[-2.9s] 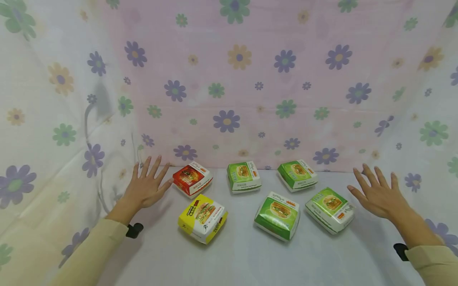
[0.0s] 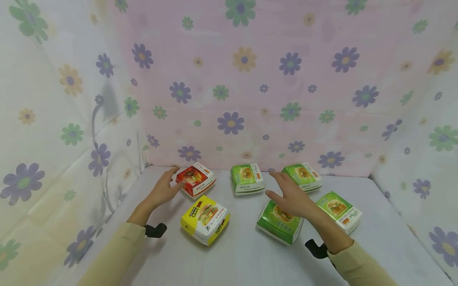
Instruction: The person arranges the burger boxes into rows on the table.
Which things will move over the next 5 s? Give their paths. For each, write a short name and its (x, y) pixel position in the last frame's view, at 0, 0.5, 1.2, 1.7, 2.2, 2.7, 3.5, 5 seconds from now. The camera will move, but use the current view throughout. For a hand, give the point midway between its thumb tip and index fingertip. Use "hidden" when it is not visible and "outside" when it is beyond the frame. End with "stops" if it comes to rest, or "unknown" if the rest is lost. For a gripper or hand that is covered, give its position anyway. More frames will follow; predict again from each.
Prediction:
right hand: (263, 182) (236, 181) (218, 177) (210, 174) (204, 175) (206, 175) (207, 184) (209, 177)

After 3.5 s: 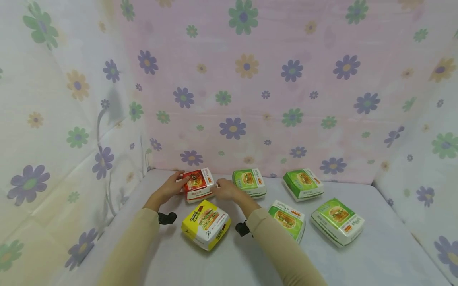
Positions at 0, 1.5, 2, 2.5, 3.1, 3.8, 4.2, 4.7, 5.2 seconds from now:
left hand: (183, 175) (182, 183) (184, 185) (184, 182) (184, 180) (183, 186) (185, 182) stops
right hand: (209, 188) (211, 181) (206, 182) (206, 180) (211, 179) (209, 180) (209, 186) (209, 183) (206, 191)

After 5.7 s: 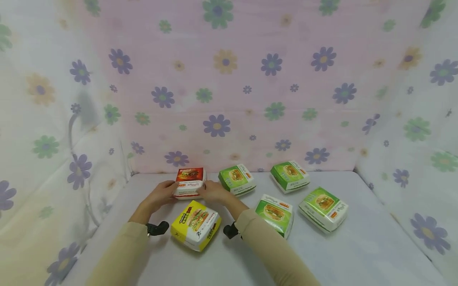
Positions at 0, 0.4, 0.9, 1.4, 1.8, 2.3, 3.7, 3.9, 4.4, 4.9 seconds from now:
left hand: (173, 183) (175, 180) (179, 177) (172, 176) (165, 184) (178, 205) (184, 214) (184, 214) (184, 208) (178, 214)
right hand: (195, 188) (196, 186) (199, 183) (199, 184) (200, 188) (206, 202) (207, 224) (208, 226) (212, 227) (208, 214)

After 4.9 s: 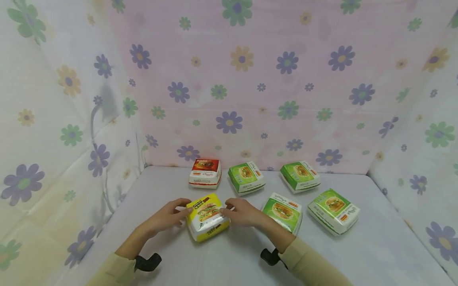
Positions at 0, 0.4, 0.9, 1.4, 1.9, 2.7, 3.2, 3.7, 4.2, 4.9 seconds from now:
yellow and white burger box: (208, 217) (206, 217) (206, 216) (205, 217) (203, 216) (193, 214) (192, 213) (192, 214) (192, 214) (195, 216)
left hand: (188, 206) (191, 203) (188, 204) (190, 207) (188, 206) (177, 204) (176, 203) (174, 201) (181, 196) (200, 198)
right hand: (217, 209) (216, 216) (218, 213) (216, 220) (213, 220) (203, 216) (202, 217) (210, 217) (222, 213) (242, 204)

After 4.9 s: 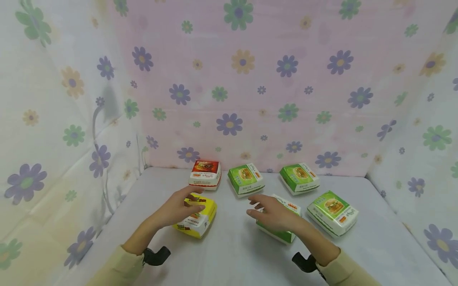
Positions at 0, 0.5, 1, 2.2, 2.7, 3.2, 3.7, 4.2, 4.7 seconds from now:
left hand: (200, 199) (230, 202) (236, 185) (233, 178) (234, 177) (232, 180) (233, 182) (233, 181) (231, 177)
right hand: (242, 205) (255, 193) (261, 174) (253, 178) (252, 184) (259, 177) (256, 170) (255, 173) (258, 181)

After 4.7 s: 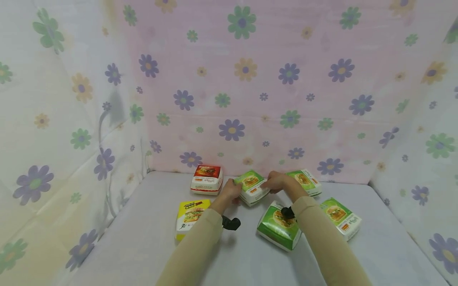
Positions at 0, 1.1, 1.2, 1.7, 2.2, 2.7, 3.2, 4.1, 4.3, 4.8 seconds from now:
left hand: (233, 182) (238, 189) (238, 189) (237, 185) (235, 182) (234, 180) (234, 180) (230, 175) (232, 177) (244, 198)
right hand: (260, 186) (259, 186) (259, 189) (259, 193) (257, 189) (256, 188) (256, 188) (263, 185) (268, 188) (279, 201)

